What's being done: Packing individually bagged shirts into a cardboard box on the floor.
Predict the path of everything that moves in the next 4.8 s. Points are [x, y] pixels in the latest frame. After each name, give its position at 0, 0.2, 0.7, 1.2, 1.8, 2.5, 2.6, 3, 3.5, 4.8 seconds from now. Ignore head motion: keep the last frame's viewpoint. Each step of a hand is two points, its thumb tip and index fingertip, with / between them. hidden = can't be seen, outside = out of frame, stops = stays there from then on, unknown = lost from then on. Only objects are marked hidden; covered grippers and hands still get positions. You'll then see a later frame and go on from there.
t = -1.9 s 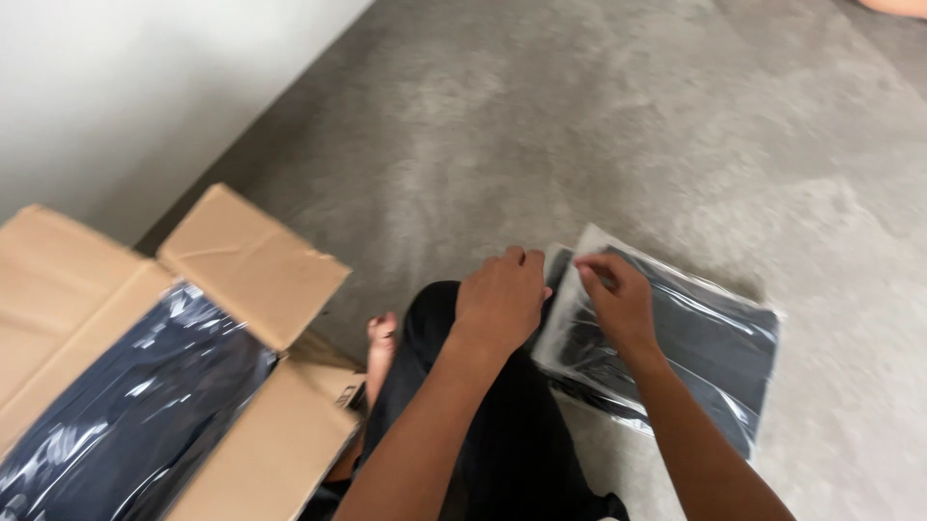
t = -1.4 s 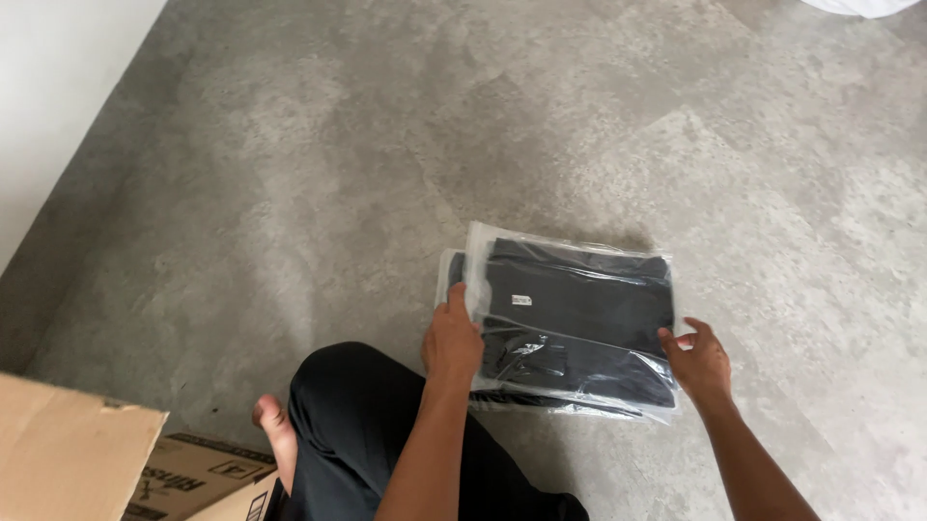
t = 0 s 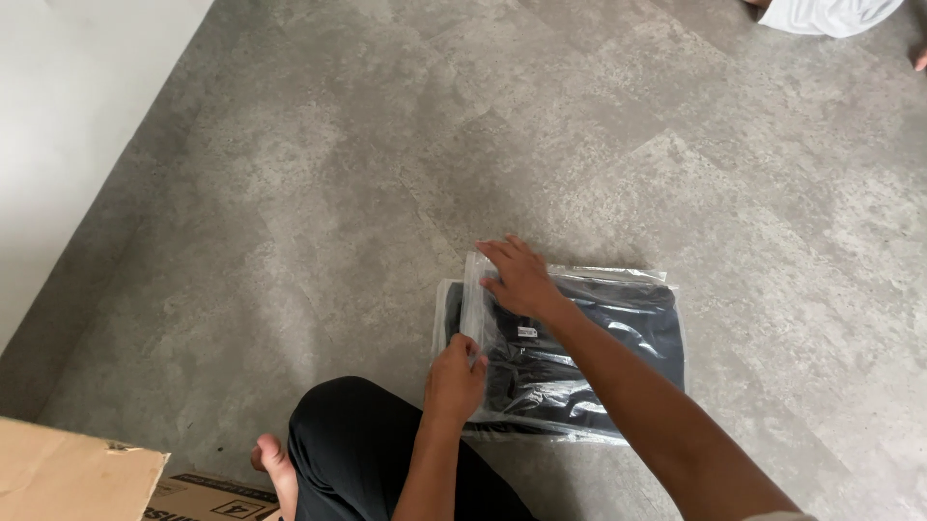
black shirt in clear bag: [579, 347] [577, 350] [575, 351] [578, 357] [577, 361] [577, 354] [580, 354] [584, 354] [590, 357] [598, 378]
left hand: [480, 356]/[472, 353] [460, 356]/[454, 348] [464, 367]/[452, 353] [467, 372]/[460, 350] [480, 375]/[477, 370] [464, 392]/[460, 391] [462, 400]/[462, 397] [461, 406]/[466, 393] [467, 404]/[466, 383] [481, 396]/[490, 347]
right hand: [484, 282]/[477, 246] [470, 274]/[467, 266] [493, 278]/[488, 269] [505, 272]/[505, 271] [503, 278]/[501, 270] [509, 255]/[511, 239] [509, 254]/[513, 241] [508, 252]/[512, 245] [501, 274]/[503, 245] [686, 370]/[679, 351]

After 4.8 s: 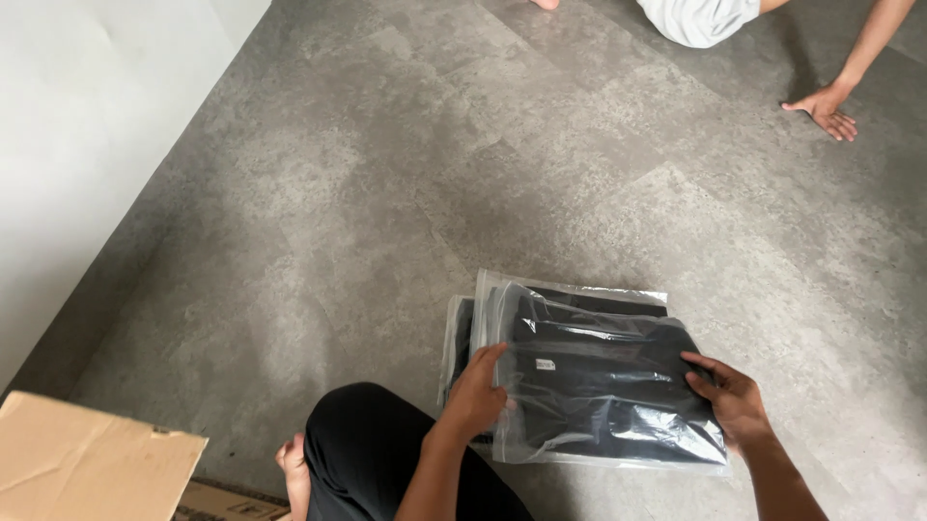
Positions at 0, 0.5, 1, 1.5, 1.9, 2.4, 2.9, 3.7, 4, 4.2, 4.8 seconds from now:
black shirt in clear bag: [608, 379] [491, 346] outside outside outside outside outside outside outside outside outside
left hand: [496, 395]/[504, 349] [299, 456]/[301, 353] outside outside outside outside outside outside outside outside outside
right hand: [692, 375]/[685, 357] [603, 313]/[580, 272] outside outside outside outside outside outside outside outside outside

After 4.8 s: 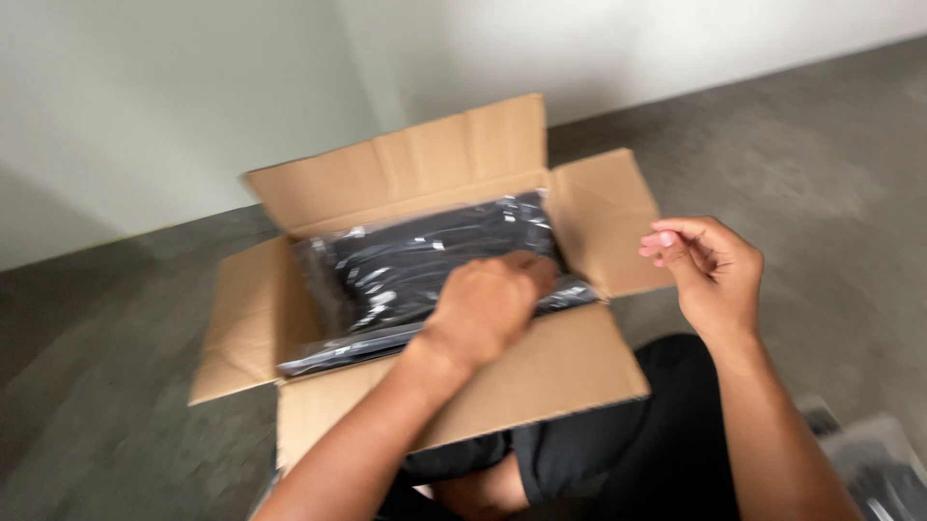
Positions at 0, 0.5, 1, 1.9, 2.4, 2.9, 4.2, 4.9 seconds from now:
black shirt in clear bag: [884, 480] [884, 480] outside outside outside outside [423, 257] [423, 255]
left hand: [530, 295]/[537, 285] [853, 490]/[852, 450] [820, 474]/[817, 450] [865, 485]/[908, 462] [861, 452]/[909, 470] [817, 305]/[875, 253] [317, 322]/[308, 298] [390, 307]/[388, 241]
right hand: [665, 241]/[658, 232] outside outside outside outside outside [527, 243]/[513, 212] [474, 275]/[462, 222]

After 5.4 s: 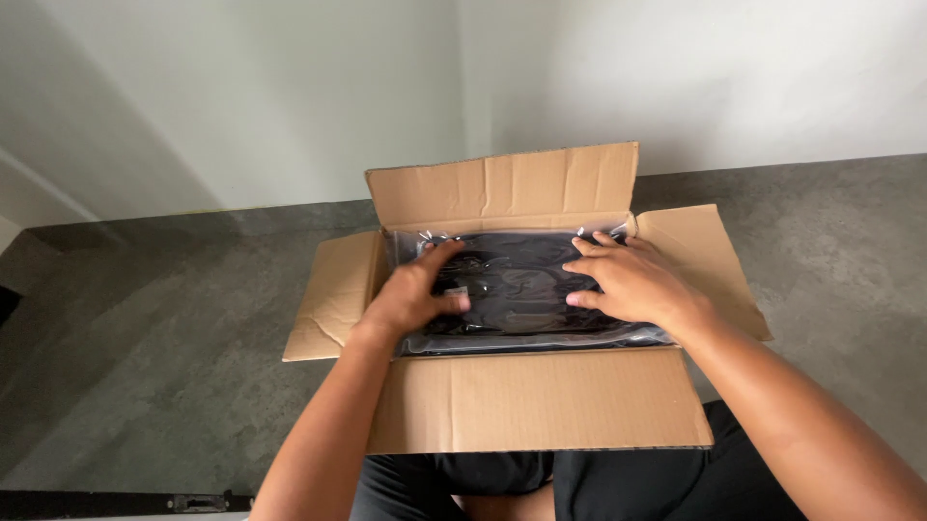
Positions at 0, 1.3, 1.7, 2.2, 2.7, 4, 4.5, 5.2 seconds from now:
black shirt in clear bag: [519, 289] [697, 325] stops
black shirt in clear bag: outside outside outside outside outside outside outside [812, 377]
left hand: [469, 309]/[461, 248] outside outside outside outside outside outside [539, 301]/[580, 240]
right hand: [571, 300]/[574, 271] outside outside outside outside outside outside [882, 423]/[899, 353]

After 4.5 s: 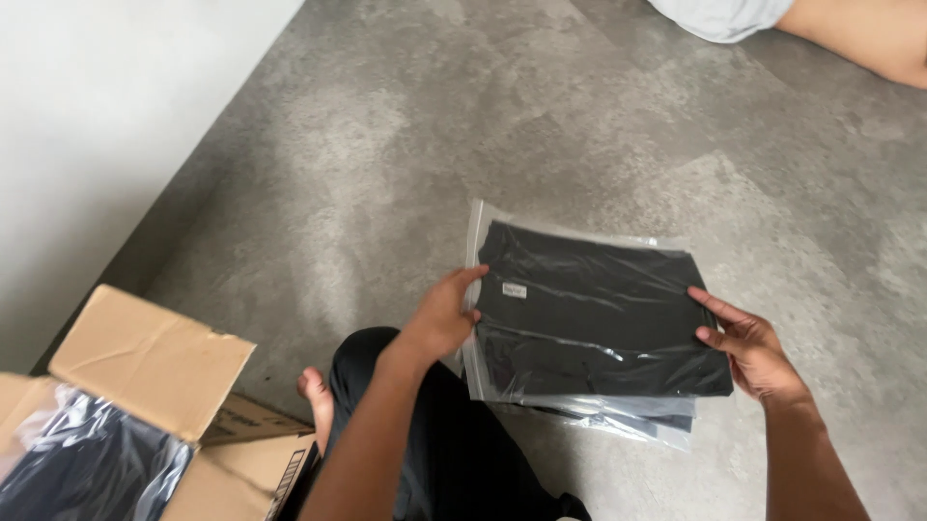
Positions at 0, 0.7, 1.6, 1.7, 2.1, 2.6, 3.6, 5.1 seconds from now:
black shirt in clear bag: [597, 314] [198, 372] outside [60, 516] [66, 518] outside [92, 503] [17, 490]
left hand: [470, 318]/[486, 271] outside outside outside outside outside outside [340, 389]/[341, 368]
right hand: [699, 336]/[693, 293] [292, 309]/[244, 258] [1, 478]/outside [17, 483]/outside [55, 478]/[43, 458] outside outside [441, 327]/[437, 323]

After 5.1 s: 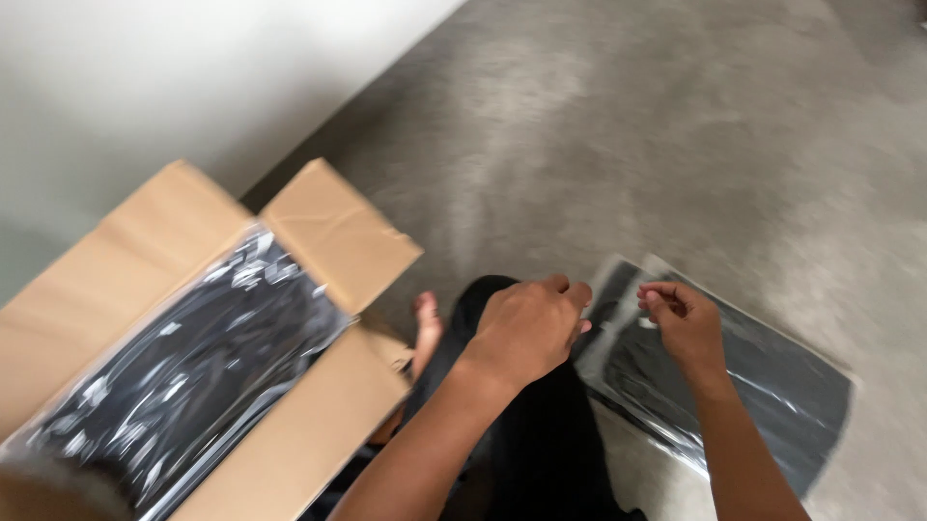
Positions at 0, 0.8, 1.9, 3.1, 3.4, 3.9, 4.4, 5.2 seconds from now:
black shirt in clear bag: [739, 384] [732, 376] [751, 388] [652, 261] [429, 271] [80, 417] [104, 393] [87, 401]
left hand: [579, 321]/[578, 301] [631, 322]/[623, 308] [636, 332]/[664, 298] [466, 270]/[494, 206] [254, 349]/[255, 270] outside outside/[56, 497] [104, 477]/[78, 416]
right hand: [650, 296]/[644, 291] [811, 428]/[836, 433] [821, 434]/[869, 406] [765, 273]/[779, 199] [567, 229]/[552, 148] [241, 306]/[176, 238] [250, 308]/[203, 264] [211, 371]/[159, 339]

